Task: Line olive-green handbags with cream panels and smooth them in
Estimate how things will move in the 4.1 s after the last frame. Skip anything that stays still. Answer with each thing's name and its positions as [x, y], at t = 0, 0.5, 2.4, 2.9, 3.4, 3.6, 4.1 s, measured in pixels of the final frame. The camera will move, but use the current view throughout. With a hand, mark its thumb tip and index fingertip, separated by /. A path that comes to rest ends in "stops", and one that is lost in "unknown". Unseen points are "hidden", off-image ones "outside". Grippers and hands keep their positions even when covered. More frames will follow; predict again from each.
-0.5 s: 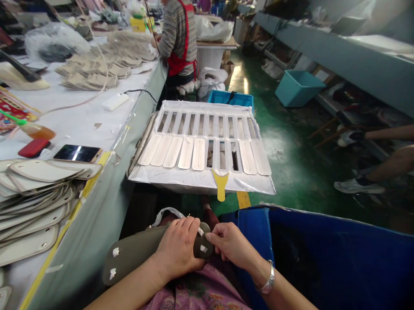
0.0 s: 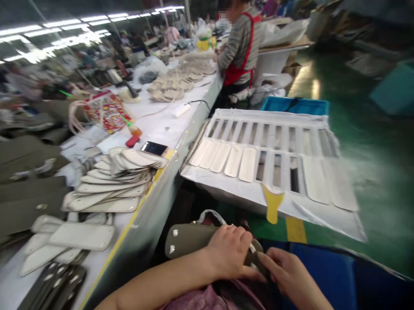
olive-green handbag: [207, 243] [190, 248] [201, 242] [206, 249] [207, 257] [208, 249] [206, 246]
left hand: [265, 281]/[247, 241] [158, 232]/[157, 222] [200, 262]/[202, 225] [203, 276]/[209, 228] [200, 277]/[205, 233] [202, 269]/[204, 236] [203, 268]/[206, 230]
right hand: [255, 250]/[265, 267] [215, 253]/[221, 228] unknown

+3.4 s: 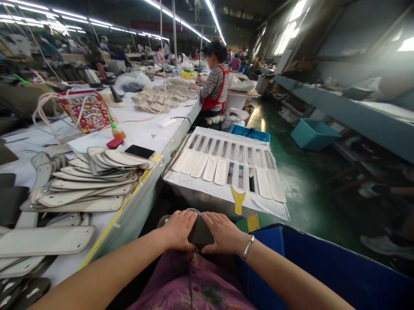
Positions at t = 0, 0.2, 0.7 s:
right hand: [204, 251]/[202, 215] [203, 246]/[203, 216] [196, 216]/[201, 216]

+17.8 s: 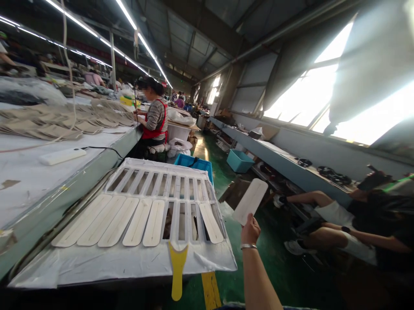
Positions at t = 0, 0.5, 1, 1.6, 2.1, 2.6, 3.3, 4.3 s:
cream panel with dark lining: [250, 201] outside hidden outside hidden hidden hidden outside
right hand: [248, 213]/[242, 215] outside unknown

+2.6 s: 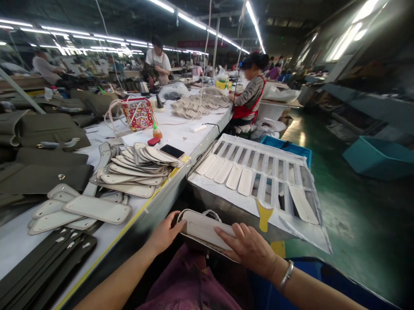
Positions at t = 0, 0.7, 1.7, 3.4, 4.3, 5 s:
olive-green handbag: [204, 245] [206, 246] [215, 240] [219, 228] [219, 240] [212, 244]
cream panel with dark lining: [208, 231] [207, 229] [225, 233] [227, 232] [223, 234] [213, 235]
left hand: [183, 220]/[181, 213] [195, 218]/[202, 209] [220, 254]/[237, 245] [222, 241]/[238, 243] [204, 247]/[209, 241] [182, 218]/[184, 216]
right hand: [225, 251]/[215, 228] [218, 251]/[211, 226] [261, 244]/[248, 232] unknown

